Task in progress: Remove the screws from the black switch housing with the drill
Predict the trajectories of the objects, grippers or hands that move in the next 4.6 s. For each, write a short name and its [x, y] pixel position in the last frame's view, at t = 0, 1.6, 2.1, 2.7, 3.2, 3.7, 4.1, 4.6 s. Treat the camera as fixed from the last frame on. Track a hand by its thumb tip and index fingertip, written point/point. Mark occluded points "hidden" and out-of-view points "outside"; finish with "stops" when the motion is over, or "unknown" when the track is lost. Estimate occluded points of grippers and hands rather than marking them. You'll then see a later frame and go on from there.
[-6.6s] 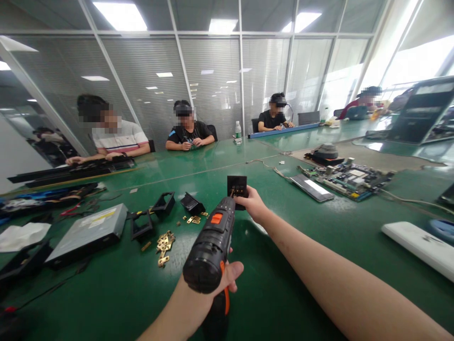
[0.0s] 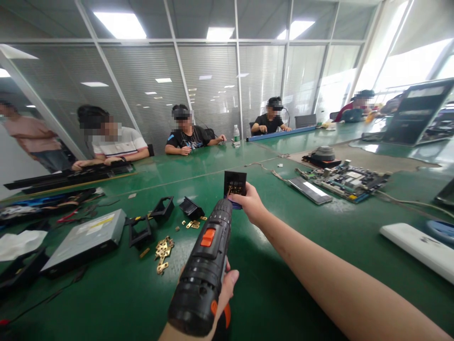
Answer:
black and orange cordless drill: [204, 262] [200, 254] stops
left hand: [233, 267]/[226, 263] [233, 264]/[223, 249] unknown

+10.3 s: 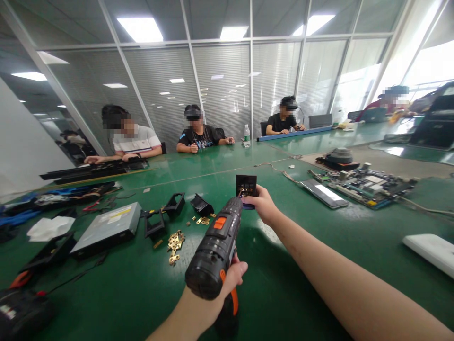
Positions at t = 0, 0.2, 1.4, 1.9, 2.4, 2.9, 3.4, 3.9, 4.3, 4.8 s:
left hand: [243, 262]/[240, 267] [244, 263]/[241, 265] [244, 261]/[237, 257] [245, 260]/[237, 258] [246, 262]/[237, 258] [242, 259]/[232, 248] [242, 261]/[235, 248] [242, 262]/[234, 248] [242, 260]/[234, 251] [242, 260]/[233, 254]

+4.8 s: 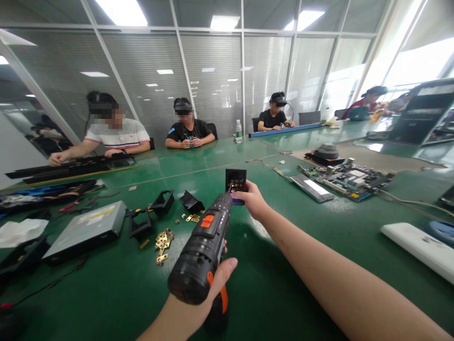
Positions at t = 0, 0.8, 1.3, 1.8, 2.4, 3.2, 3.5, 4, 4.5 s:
right hand: [230, 195]/[232, 187] [230, 195]/[231, 187] [234, 189]/[232, 186] [234, 188]/[232, 186] [235, 187]/[232, 186] [237, 187]/[233, 186] [235, 191]/[233, 185] stops

